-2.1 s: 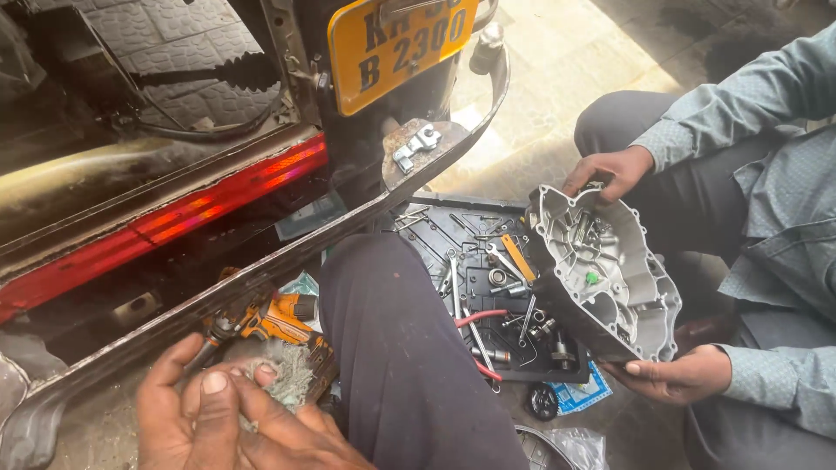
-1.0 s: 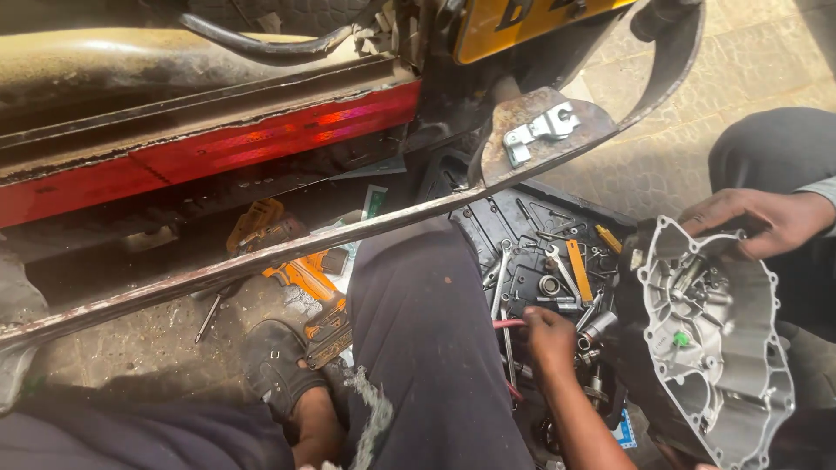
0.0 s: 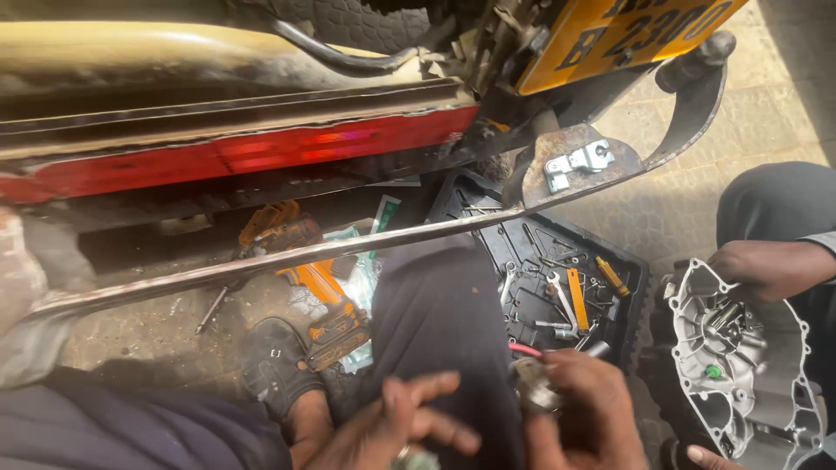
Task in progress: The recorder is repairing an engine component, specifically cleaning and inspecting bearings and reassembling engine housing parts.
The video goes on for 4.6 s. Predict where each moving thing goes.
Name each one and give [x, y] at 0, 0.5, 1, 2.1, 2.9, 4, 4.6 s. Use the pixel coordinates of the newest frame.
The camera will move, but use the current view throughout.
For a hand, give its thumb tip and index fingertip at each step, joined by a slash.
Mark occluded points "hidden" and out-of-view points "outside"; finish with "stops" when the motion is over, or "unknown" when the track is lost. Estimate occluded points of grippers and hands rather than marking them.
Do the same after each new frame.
grey-green cleaning rag: hidden [439, 460] [179, 427] [279, 424] outside outside outside
steel bearing and ring set: [538, 389] outside hidden outside outside [288, 462] outside
right hand: [528, 395]/[544, 370] outside/[442, 426] [200, 451]/[193, 410] [315, 405]/[266, 374] outside/[264, 451] [358, 446]/[367, 423] outside

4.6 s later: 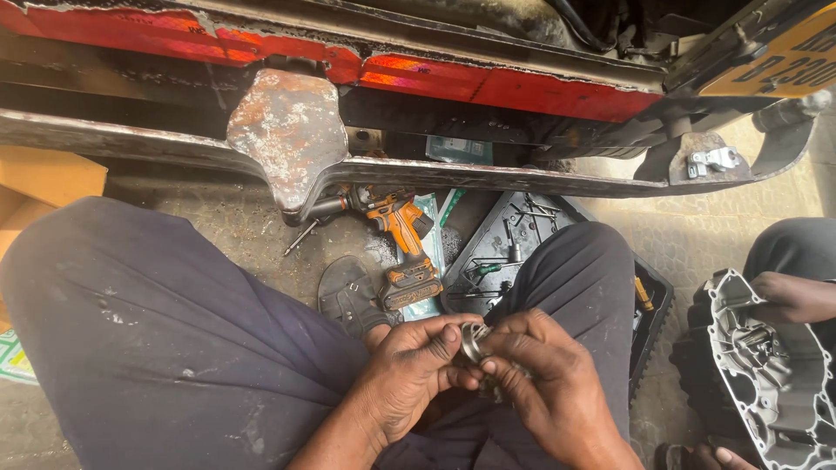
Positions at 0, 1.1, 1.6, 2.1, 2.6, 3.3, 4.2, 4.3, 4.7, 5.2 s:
grey-green cleaning rag: [503, 383] [514, 347] [498, 415] [533, 427] [573, 382] [555, 336] [520, 344] [523, 381] [523, 388] [518, 393]
steel bearing and ring set: [473, 343] [492, 348] [496, 351] [492, 358] [488, 349] [491, 350] [510, 361] [518, 366] [519, 372] [513, 361]
left hand: [457, 328]/[484, 325] [497, 358]/[497, 371] [511, 386]/[509, 358] [512, 400]/[517, 335] [514, 391]/[498, 332] [510, 381]/[504, 334] [523, 385]/[508, 372] [526, 393]/[516, 375] [538, 403]/[519, 385] [534, 392]/[520, 378]
right hand: [488, 368]/[483, 349] [500, 393]/[491, 361] [515, 386]/[498, 364] [561, 396]/[538, 369] [590, 367]/[585, 344] [565, 335]/[568, 315] [524, 360]/[527, 335] [524, 365]/[524, 343] [529, 370]/[522, 350] [530, 361]/[520, 346]

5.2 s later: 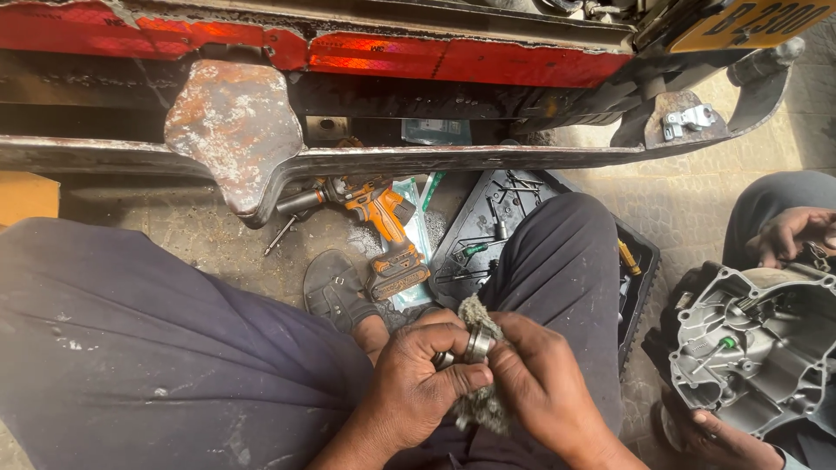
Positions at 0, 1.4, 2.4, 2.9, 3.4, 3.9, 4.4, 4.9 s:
grey-green cleaning rag: [481, 379] [509, 372] [482, 339] [470, 374] [449, 374] [495, 367] [513, 347] [511, 364]
steel bearing and ring set: [473, 347] [445, 342] [453, 346] [391, 326] [412, 357] [463, 334] [472, 343] [480, 346]
left hand: [495, 378]/[482, 363] [464, 371]/[460, 313] [471, 364]/[478, 326] [361, 273]/[411, 320] [399, 320]/[433, 360] [485, 343]/[476, 320] [466, 352]/[488, 319] [485, 363]/[483, 326]
right hand: [491, 345]/[482, 330] [519, 344]/[506, 327] [461, 407]/[461, 336] [493, 383]/[481, 338] [436, 345]/[434, 333] [512, 333]/[505, 315] [504, 349]/[500, 307] [515, 328]/[503, 323]

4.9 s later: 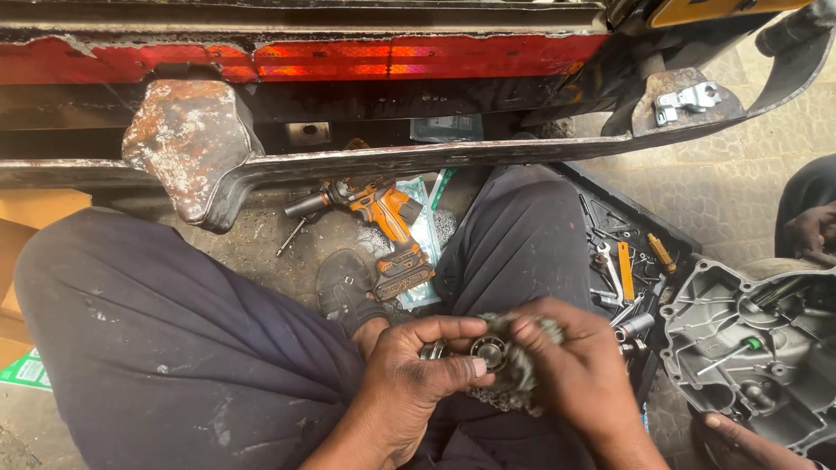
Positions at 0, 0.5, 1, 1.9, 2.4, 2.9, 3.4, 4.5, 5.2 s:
grey-green cleaning rag: [516, 368] [496, 355] [510, 390] [479, 359] [525, 354] [579, 389] [581, 390] [565, 384] [565, 385]
steel bearing and ring set: [477, 351] [460, 343] [466, 342] [460, 357] [491, 330] [544, 319] [550, 329] [543, 339] [555, 346]
left hand: [480, 369]/[482, 330] [474, 354]/[468, 332] [466, 350]/[467, 320] [477, 373]/[480, 347] [523, 343]/[526, 323] [556, 327]/[558, 293] [566, 337]/[553, 312] [561, 360]/[557, 334] [559, 359]/[556, 341]
right hand: [516, 332]/[508, 327] [481, 383]/[486, 342] [539, 377]/[521, 358] [483, 366]/[486, 355] [533, 365]/[537, 335] [600, 371]/[598, 364] [610, 366]/[602, 356] [577, 354]/[581, 339] [574, 368]/[570, 350]

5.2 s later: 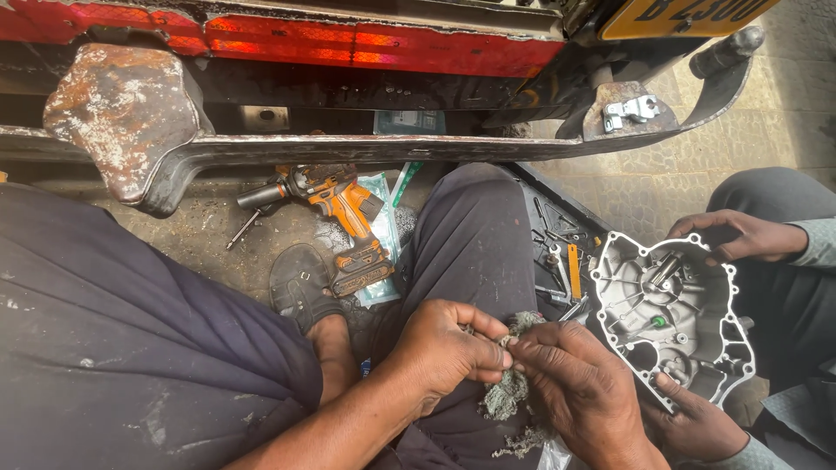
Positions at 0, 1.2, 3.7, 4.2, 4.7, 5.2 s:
grey-green cleaning rag: [509, 379] [514, 369] [497, 421] [529, 445] stops
steel bearing and ring set: [502, 341] [507, 324] [497, 323] [473, 343] [477, 340] [470, 341]
left hand: [505, 354]/[503, 336] [511, 339]/[512, 314] [503, 317]/[504, 300] [462, 259]/[524, 304] [451, 253]/[522, 291] [445, 255]/[512, 294]
right hand: [519, 362]/[516, 345] [523, 349]/[527, 332] outside [518, 369]/[511, 312] [481, 370]/[488, 322] [473, 371]/[478, 320]

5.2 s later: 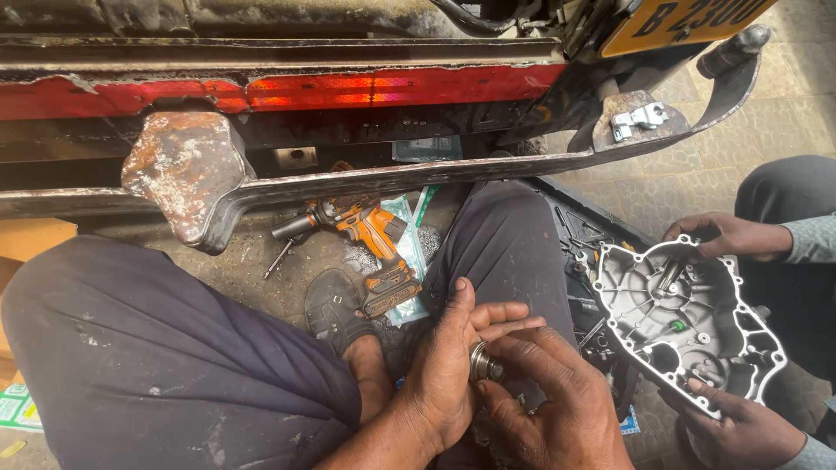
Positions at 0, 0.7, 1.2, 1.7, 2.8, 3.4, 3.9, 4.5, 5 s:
left hand: [453, 282]/[524, 315] [450, 282]/[520, 313] [442, 294]/[522, 319] [324, 142]/[387, 152] [317, 6]/[293, 14] [311, 3]/[288, 14] [305, 23]/[289, 26] [316, 3]/[296, 8] outside
right hand: [490, 392]/[490, 341] [479, 388]/[485, 346] [577, 356]/[575, 321] [707, 299]/[693, 288] outside outside outside outside outside

